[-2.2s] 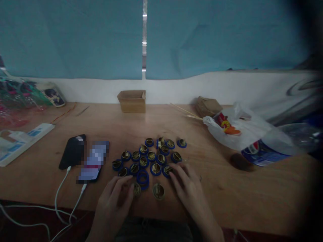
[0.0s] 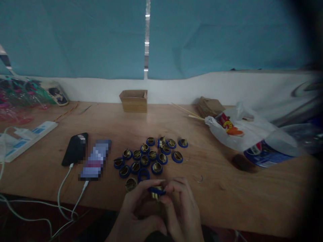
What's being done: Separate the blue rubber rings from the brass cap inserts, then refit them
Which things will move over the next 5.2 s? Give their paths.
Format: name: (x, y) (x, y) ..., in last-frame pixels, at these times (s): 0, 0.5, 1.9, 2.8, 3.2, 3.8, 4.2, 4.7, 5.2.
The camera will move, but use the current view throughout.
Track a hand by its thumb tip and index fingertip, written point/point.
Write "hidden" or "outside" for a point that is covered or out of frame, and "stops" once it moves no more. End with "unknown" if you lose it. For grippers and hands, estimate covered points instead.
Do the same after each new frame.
brass cap insert: (156, 194) (152, 192) (160, 202) (169, 191) (169, 194) (155, 197) (151, 208) (154, 210) (114, 188)
blue rubber ring: (156, 191) (152, 188) (157, 207) (142, 188) (145, 177) stops
left hand: (168, 223)/(161, 184) (158, 209)/(154, 182) (153, 207)/(154, 190) (142, 190)/(147, 189) (144, 173)/(148, 167) (154, 196)/(159, 184) (159, 230)/(157, 200) (156, 221)/(155, 200) (117, 190)/(116, 182)
right hand: (167, 192)/(165, 194) (164, 193)/(162, 198) (167, 195)/(164, 196) (178, 190)/(180, 197) (178, 193)/(180, 201) (151, 206)/(163, 213) (157, 211)/(158, 222) (163, 209)/(169, 228) (201, 180)/(202, 182)

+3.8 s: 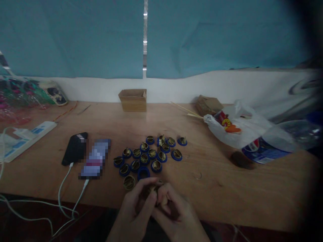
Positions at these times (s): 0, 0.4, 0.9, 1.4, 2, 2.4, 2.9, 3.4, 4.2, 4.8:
brass cap insert: (154, 194) (151, 204) (154, 207) (114, 187) (116, 185) stops
brass cap insert: (156, 165) (156, 165) (156, 165) (156, 165) (156, 165) (158, 168) (156, 191) (156, 198) (155, 200) (154, 187)
blue rubber ring: (156, 167) (156, 167) (156, 167) (156, 167) (156, 167) (157, 169) (154, 187) (154, 195) (155, 197) (155, 191)
left hand: (154, 193)/(159, 181) (158, 225)/(156, 197) (156, 216)/(154, 197) (117, 188)/(116, 181) (124, 186)/(126, 178) (140, 194)/(143, 187) (154, 200)/(156, 186) (156, 207)/(156, 194) (155, 206)/(157, 197) (144, 196)/(155, 192)
right hand: (151, 203)/(162, 209) (157, 208)/(158, 218) (163, 205)/(168, 224) (200, 177)/(201, 179) (169, 170)/(170, 173) (164, 170)/(164, 178) (162, 199)/(162, 185) (163, 203)/(162, 196) (164, 199)/(159, 197) (162, 196)/(157, 189)

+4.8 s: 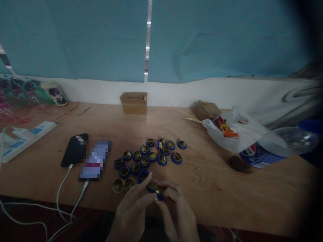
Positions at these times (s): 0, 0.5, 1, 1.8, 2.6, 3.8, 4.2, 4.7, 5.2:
brass cap insert: (155, 190) (154, 190) (152, 187) (151, 187) (153, 194) (160, 192) (162, 195) (161, 195) (165, 199)
blue rubber ring: (156, 194) (153, 188) (152, 192) (152, 194) (154, 201) (155, 205) (156, 208) (156, 209) (159, 212)
left hand: (144, 199)/(156, 195) (143, 195)/(149, 186) (142, 196)/(147, 188) (143, 194)/(143, 190) (145, 202)/(146, 200) (153, 204)/(151, 206) (153, 203)/(151, 203) (152, 201)/(153, 200) (154, 204)/(158, 205)
right hand: (163, 199)/(158, 192) (160, 202)/(157, 194) (159, 200)/(157, 191) (158, 198)/(159, 188) (161, 201)/(158, 198) (163, 198)/(167, 190) (168, 196)/(170, 191) (165, 192)/(165, 189) (167, 195)/(163, 197)

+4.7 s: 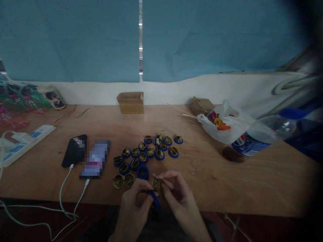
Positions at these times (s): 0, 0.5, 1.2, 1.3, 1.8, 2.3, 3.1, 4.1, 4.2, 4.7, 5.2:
brass cap insert: (158, 186) (163, 189) (158, 187) (155, 187) (154, 188) (156, 188) (155, 191) (141, 179) (147, 183) (149, 186) (169, 169)
blue rubber ring: (155, 199) (158, 201) (149, 198) (148, 202) (152, 201) (152, 203) (152, 202) (139, 196) (145, 200) (148, 201) (141, 213)
left hand: (151, 192)/(151, 191) (153, 195)/(156, 195) (149, 191)/(152, 180) (152, 194)/(151, 175) (149, 196)/(155, 179) (148, 198)/(156, 181) (146, 199)/(157, 188) (139, 185)/(137, 174) (144, 189)/(144, 178) (150, 194)/(150, 179) (138, 207)/(149, 198)
right hand: (162, 183)/(162, 180) (165, 185)/(161, 187) (162, 183)/(152, 183) (162, 183)/(152, 182) (161, 182)/(157, 178) (164, 183)/(160, 185) (156, 186)/(159, 203) (201, 165)/(199, 168) (199, 165)/(197, 169) (154, 182)/(156, 191) (173, 163)/(176, 175)

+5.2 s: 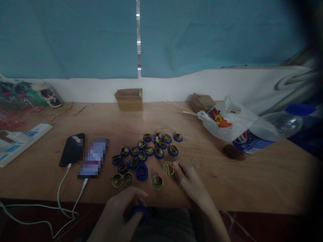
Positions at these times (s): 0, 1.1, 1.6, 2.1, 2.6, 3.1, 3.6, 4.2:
blue rubber ring: (140, 213) (143, 166) (143, 168) (143, 171) (142, 172) stops
left hand: (137, 206)/(148, 197) (138, 165)/(140, 160) (142, 171)/(144, 168) (141, 176)/(144, 175) (141, 178)/(141, 163) (140, 177)/(142, 167) (142, 179)/(143, 169) (144, 180)/(144, 170)

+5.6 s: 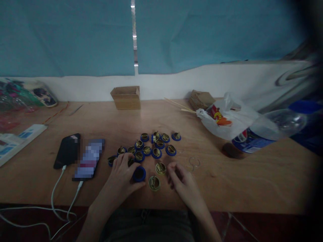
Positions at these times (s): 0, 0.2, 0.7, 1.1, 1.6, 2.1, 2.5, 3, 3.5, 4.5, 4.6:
blue rubber ring: (139, 173) (139, 174) (139, 173) (139, 173) (139, 174) (138, 174) (139, 173) (139, 173) (139, 173) (142, 181) (144, 183)
left hand: (141, 180)/(140, 168) (141, 181)/(140, 168) (142, 179)/(141, 168) (141, 179)/(140, 169) (140, 178)/(139, 169) (139, 177)/(138, 170) (140, 176)/(138, 170) (139, 178)/(138, 169) (139, 177)/(138, 170) (137, 185)/(141, 174) (140, 187)/(142, 177)
right hand: (168, 166)/(168, 172) (168, 166)/(167, 171) (168, 166)/(167, 171) (168, 166)/(168, 172) (168, 166)/(168, 171) (168, 166)/(167, 172) (168, 165)/(168, 172) (168, 165)/(168, 172) (168, 166)/(168, 172) (167, 176)/(167, 173) (158, 181)/(159, 173)

